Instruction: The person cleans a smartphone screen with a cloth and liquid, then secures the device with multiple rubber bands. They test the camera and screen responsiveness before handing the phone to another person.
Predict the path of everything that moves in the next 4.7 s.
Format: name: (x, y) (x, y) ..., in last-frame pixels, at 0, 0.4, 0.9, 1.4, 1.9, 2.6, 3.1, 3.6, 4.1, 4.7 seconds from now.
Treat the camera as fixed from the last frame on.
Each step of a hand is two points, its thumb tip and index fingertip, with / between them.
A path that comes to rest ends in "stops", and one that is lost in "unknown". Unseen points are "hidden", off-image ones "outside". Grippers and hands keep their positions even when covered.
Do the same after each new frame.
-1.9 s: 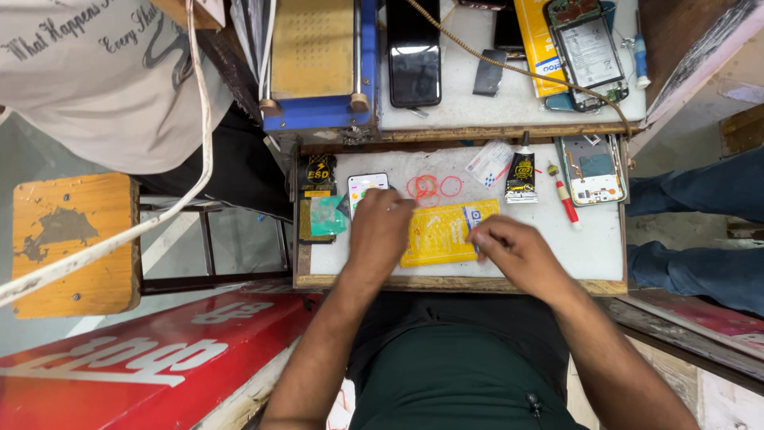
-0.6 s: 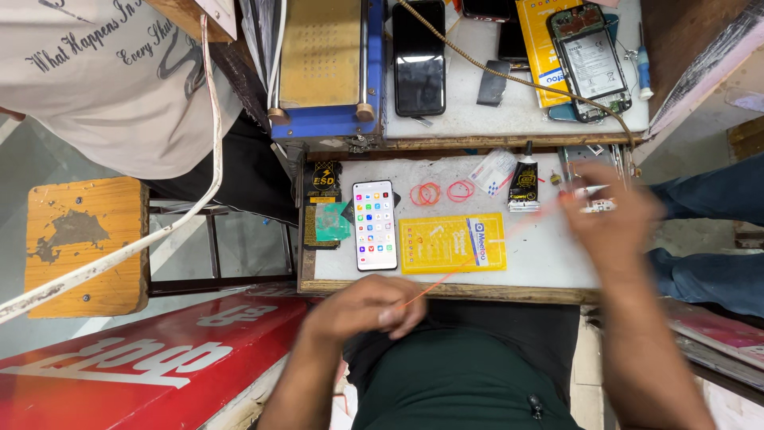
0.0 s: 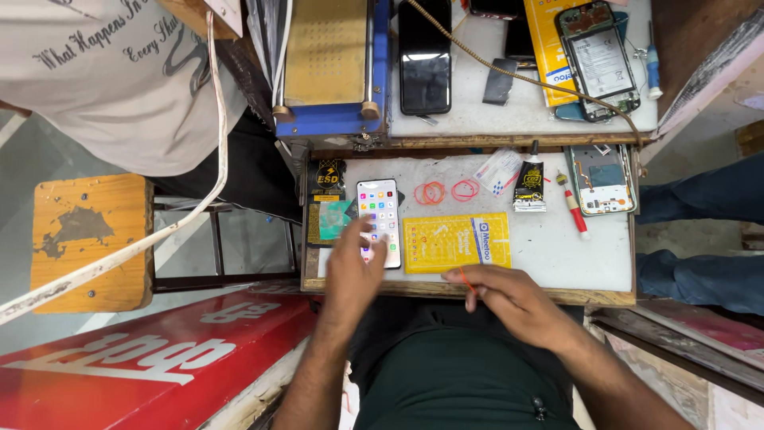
smartphone with lit screen: (378, 223) (382, 222) (426, 246) (309, 204) (501, 271) (496, 315) (467, 294) (464, 227) (433, 268) (429, 285)
orange-red rubber band: (468, 284) (444, 259) (457, 247) (431, 273) (479, 297) (489, 312) (466, 301) (467, 233) (433, 275) (421, 296)
left hand: (384, 240)/(369, 216) (398, 229)/(349, 187) (416, 253)/(405, 232) (307, 214)/(287, 172) (467, 280)/(457, 264) (482, 309)/(480, 270) (465, 292)/(459, 247) (421, 265)/(401, 238) (404, 240)/(402, 203) (415, 254)/(435, 220)
right hand: (481, 293)/(454, 279) (444, 273)/(451, 230) (451, 266)/(466, 190) (489, 303)/(488, 309) (540, 256)/(481, 243) (565, 244)/(519, 259) (493, 260)/(480, 246) (528, 217)/(509, 199) (496, 272)/(463, 251) (431, 298)/(438, 281)

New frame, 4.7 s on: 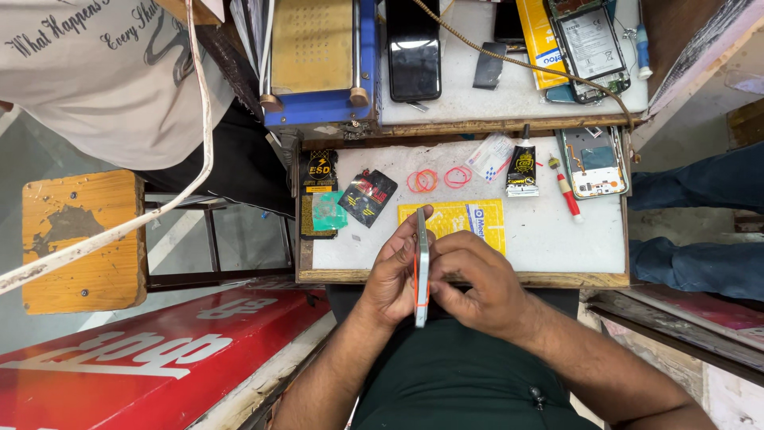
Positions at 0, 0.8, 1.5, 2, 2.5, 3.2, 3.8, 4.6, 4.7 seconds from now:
smartphone with lit screen: (421, 268) (432, 239) (354, 252) (366, 251) (407, 266) (405, 278) (445, 257) (409, 223) (462, 251)
orange-red rubber band: (417, 284) (436, 248) (345, 263) (356, 262) (394, 269) (391, 273) (434, 249) (401, 236) (410, 241)
yellow-green rubber band: hidden hidden hidden hidden hidden (638, 202) (488, 224) (491, 274) (478, 284)
left hand: (410, 242)/(429, 209) (395, 228)/(390, 202) (340, 238)/(332, 213) (357, 236)/(346, 210) (403, 250)/(403, 222) (404, 272)/(412, 239) (452, 268)/(444, 242) (397, 218)/(380, 200) (460, 257)/(450, 239)
right hand: (427, 286)/(433, 269) (489, 281)/(499, 259) (455, 208)/(453, 198) (463, 183)/(464, 178) (462, 212)/(458, 216) outside (474, 275)/(461, 205) (581, 227)/(506, 216) (559, 232)/(467, 227)

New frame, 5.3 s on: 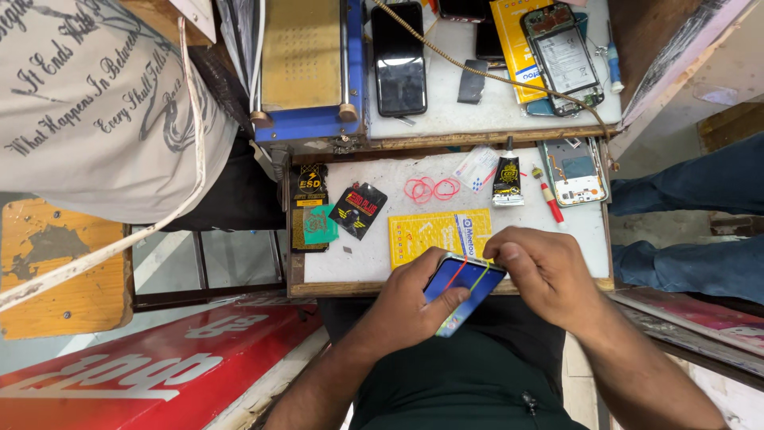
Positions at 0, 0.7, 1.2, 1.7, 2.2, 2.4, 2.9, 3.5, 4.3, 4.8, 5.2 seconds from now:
smartphone with lit screen: (463, 290) (420, 255) (438, 238) (422, 237) stops
orange-red rubber band: (454, 277) (429, 235) (448, 225) (419, 231) stops
yellow-green rubber band: (474, 287) (445, 246) (447, 244) (420, 249) stops
left hand: (467, 294)/(454, 269) (436, 251)/(433, 211) (441, 232)/(448, 204) (365, 266)/(367, 255) (350, 252)/(351, 255) (388, 270)/(388, 268) (384, 219)/(378, 211) (383, 248)/(379, 254) (386, 260)/(382, 263) (396, 263)/(392, 266) (403, 268)/(399, 270)
right hand: (508, 248)/(496, 257) (524, 217)/(510, 216) (498, 246)/(490, 238) (467, 267)/(466, 235) (539, 253)/(540, 280) (539, 246)/(522, 268) (471, 256)/(450, 248) (522, 67)/(518, 78) outside outside outside

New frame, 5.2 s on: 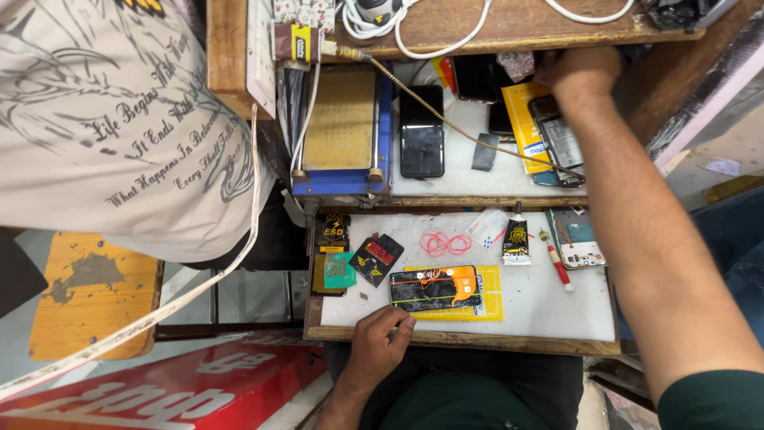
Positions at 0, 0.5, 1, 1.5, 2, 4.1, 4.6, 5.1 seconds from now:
pink patterned cloth: hidden hidden hidden (495, 102) (510, 317) (358, 336) (334, 338) (333, 353)
left hand: (413, 317)/(409, 319) (425, 322)/(419, 321) (418, 322)/(413, 324) (430, 322)/(424, 325) (465, 294)/(463, 256) (349, 312)/(335, 301) (331, 311)/(314, 305) (323, 323)/(310, 315)
right hand: (548, 42)/(565, 38) (496, 88)/(496, 83) (362, 54)/(358, 27) (542, 112)/(528, 110) (513, 269)/(506, 253) unknown

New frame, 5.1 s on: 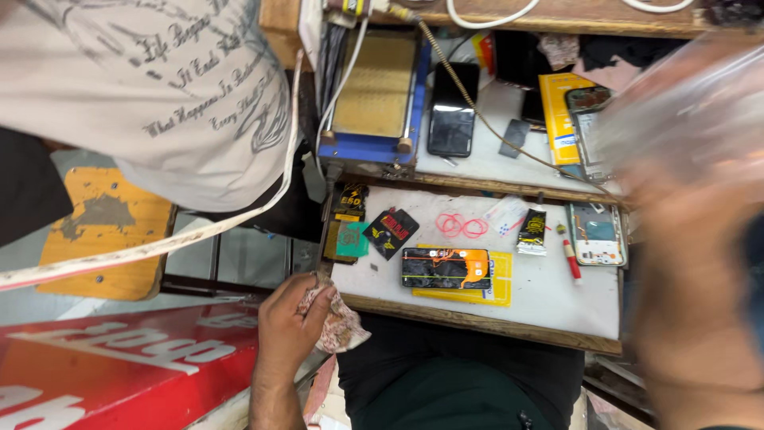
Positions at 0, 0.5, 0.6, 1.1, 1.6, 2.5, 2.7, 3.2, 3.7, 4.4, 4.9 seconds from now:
smartphone with lit screen: (445, 269) (445, 269) (445, 269) (445, 269) (445, 269) (445, 269) (445, 269) (437, 270) (457, 280) (491, 262) (489, 258)
orange-red rubber band: (441, 259) (441, 259) (441, 259) (441, 259) (441, 259) (441, 259) (441, 259) (425, 261) (453, 275) (498, 243) (494, 233)
yellow-green rubber band: (441, 278) (441, 278) (441, 278) (441, 278) (441, 278) (441, 278) (441, 278) (430, 279) (448, 272) (476, 261) (477, 257)
pink patterned cloth: (335, 320) (311, 273) (325, 258) (352, 230) (350, 230) (340, 234) (312, 265) (399, 319) (415, 307) (455, 296) (451, 258)
small clear plastic bottle: (668, 113) (376, 213) (363, 215) (369, 225) stops
left hand: (330, 290)/(317, 281) (296, 255)/(287, 246) (315, 240)/(307, 228) (347, 226)/(343, 206) (341, 230)/(338, 205) (327, 241)/(326, 216) (286, 270)/(292, 249) (408, 283)/(402, 277) (423, 277)/(420, 271) (477, 266)/(481, 255) (471, 246)/(472, 233)
right hand: (681, 143)/outside (361, 231)/(382, 186) (358, 233)/(368, 185) (367, 244)/(363, 209) (368, 243)/(358, 206) (369, 251)/(360, 205) (417, 250)/(413, 199) (446, 291)/(429, 241) (450, 292)/(445, 265) (487, 254)/(485, 227) (485, 249)/(477, 227)

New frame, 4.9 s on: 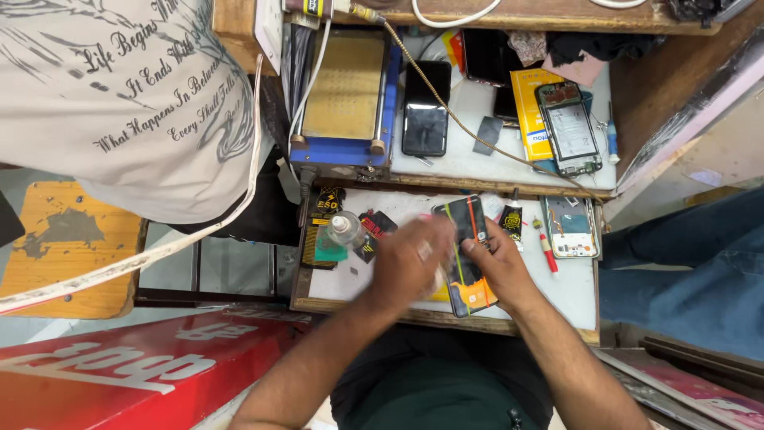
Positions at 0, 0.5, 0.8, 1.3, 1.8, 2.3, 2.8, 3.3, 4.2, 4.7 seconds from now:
smartphone with lit screen: (468, 256) (474, 255) (480, 257) (468, 275) (482, 269) (485, 287) (489, 282) (486, 274) (503, 222) (470, 236)
orange-red rubber band: (474, 229) (483, 236) (490, 239) (471, 261) (493, 245) (483, 275) (484, 270) (486, 264) (522, 215) (482, 228)
yellow-green rubber band: (457, 254) (460, 253) (466, 256) (453, 291) (473, 271) (482, 279) (490, 288) (498, 296) (494, 211) (456, 227)
pink patterned cloth: (432, 257) (425, 244) (424, 286) (425, 278) (445, 261) (467, 323) hidden hidden (465, 305) (399, 276)
left hand: (451, 244)/(451, 231) (439, 210)/(436, 201) (435, 218)/(437, 224) (442, 224)/(435, 230) (460, 245)/(454, 232) (494, 313)/(494, 296) (504, 302)/(501, 286) (451, 245)/(450, 232) (468, 274)/(460, 267) (482, 308)/(492, 301)
right hand: (466, 245)/(457, 224) (468, 250)/(468, 226) (474, 253)/(473, 232) (459, 275)/(462, 258) (483, 258)/(477, 237) (475, 259)/(464, 263) (465, 259)/(445, 264) (475, 247)/(455, 245) (562, 200)/(482, 193) (532, 205)/(449, 208)

